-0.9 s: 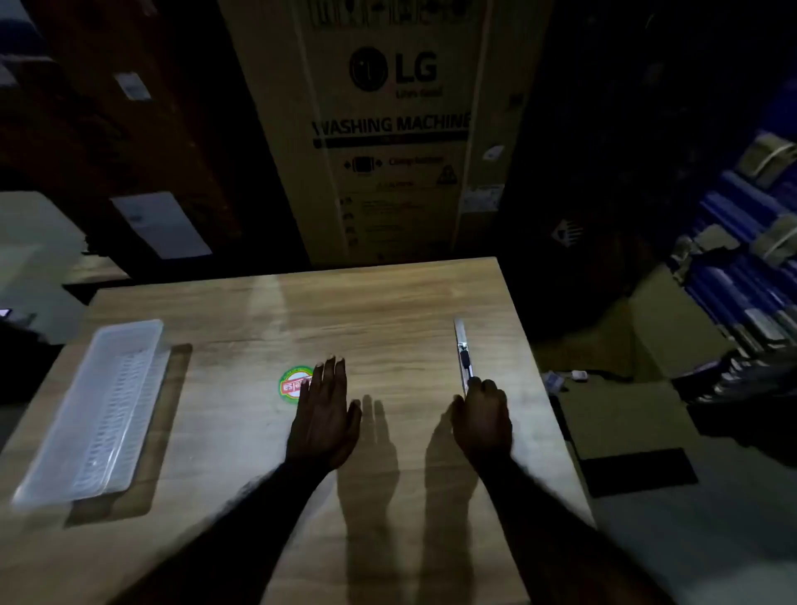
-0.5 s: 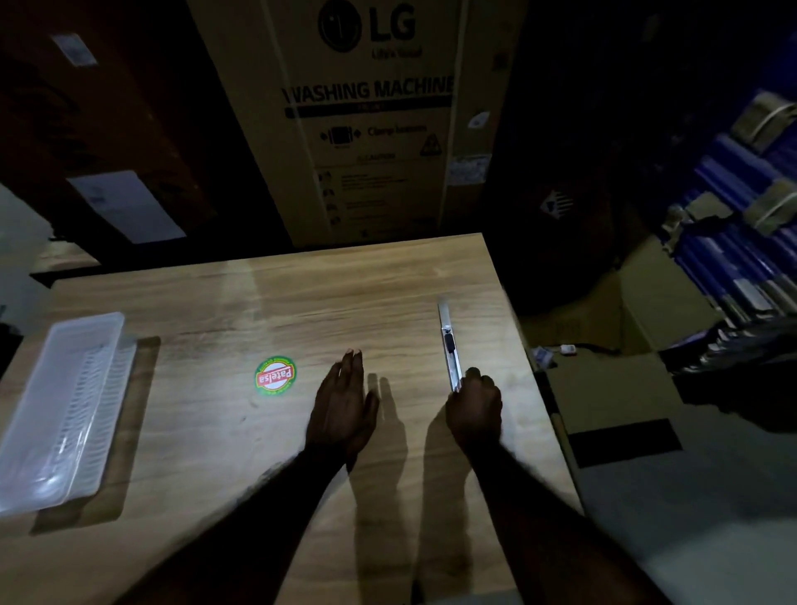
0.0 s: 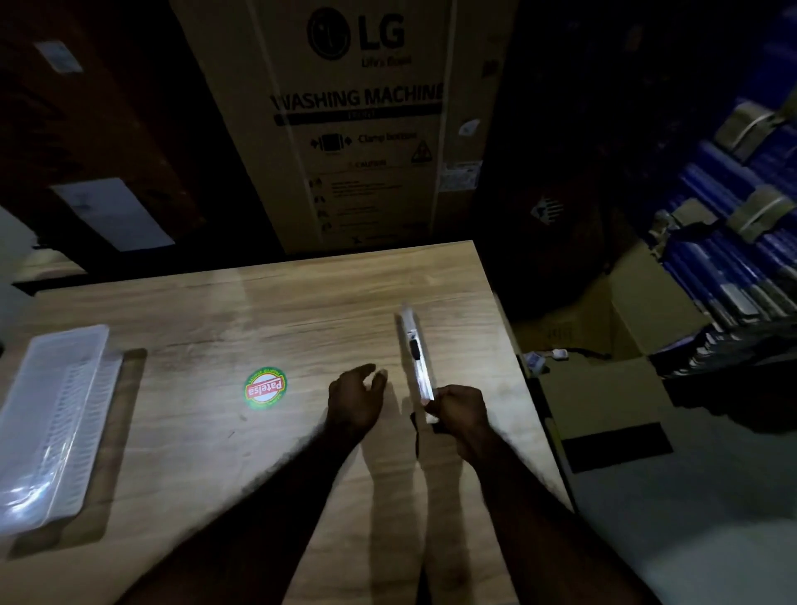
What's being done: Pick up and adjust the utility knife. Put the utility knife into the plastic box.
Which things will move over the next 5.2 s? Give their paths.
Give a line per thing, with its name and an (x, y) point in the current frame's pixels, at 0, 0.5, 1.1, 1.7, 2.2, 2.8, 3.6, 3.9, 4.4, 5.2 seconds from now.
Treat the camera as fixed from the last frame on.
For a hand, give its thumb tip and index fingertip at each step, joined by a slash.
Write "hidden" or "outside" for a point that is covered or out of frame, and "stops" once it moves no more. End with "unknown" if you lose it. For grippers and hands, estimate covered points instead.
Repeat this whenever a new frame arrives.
silver utility knife: (418, 365) (383, 368) (380, 377) (376, 373) (294, 348) (84, 437) (43, 467) (45, 468) (45, 452) outside
translucent plastic box lid: (41, 424) (41, 424) (41, 424) (41, 424) (41, 424) (41, 424) (47, 422) (33, 419) outside outside
left hand: (384, 373)/(375, 369) (382, 357)/(381, 347) (383, 388)/(377, 369) (379, 384)/(374, 369) (302, 347)/(299, 333) (113, 431)/(115, 423) (54, 484)/(4, 448) outside outside outside
right hand: (417, 408)/(425, 407) (390, 410)/(393, 403) (382, 402)/(383, 403) (380, 402)/(377, 401) (312, 380)/(303, 371) (113, 441)/(109, 451) (70, 480)/(62, 484) (76, 482)/(64, 485) (72, 462)/(81, 462) (36, 434)/(57, 389)

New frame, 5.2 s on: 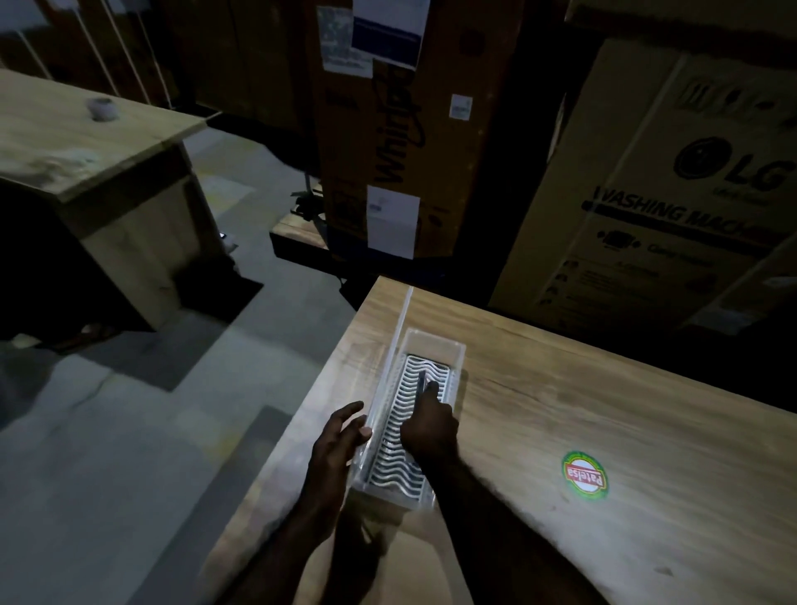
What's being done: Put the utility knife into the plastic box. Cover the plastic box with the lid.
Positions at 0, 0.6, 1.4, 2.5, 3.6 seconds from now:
silver utility knife: (417, 402) (419, 400) (421, 403) (425, 430) (425, 430)
translucent plastic box lid: (385, 380) (382, 378) (382, 380) (406, 392) (418, 411)
left hand: (371, 430)/(370, 404) (367, 426)/(369, 400) (367, 430)/(369, 403) (421, 460)/(394, 420) (441, 500)/(416, 442)
right hand: (420, 421)/(433, 386) (392, 459)/(399, 448) (394, 470)/(404, 450) (449, 413)/(449, 416) (453, 410)/(456, 383)

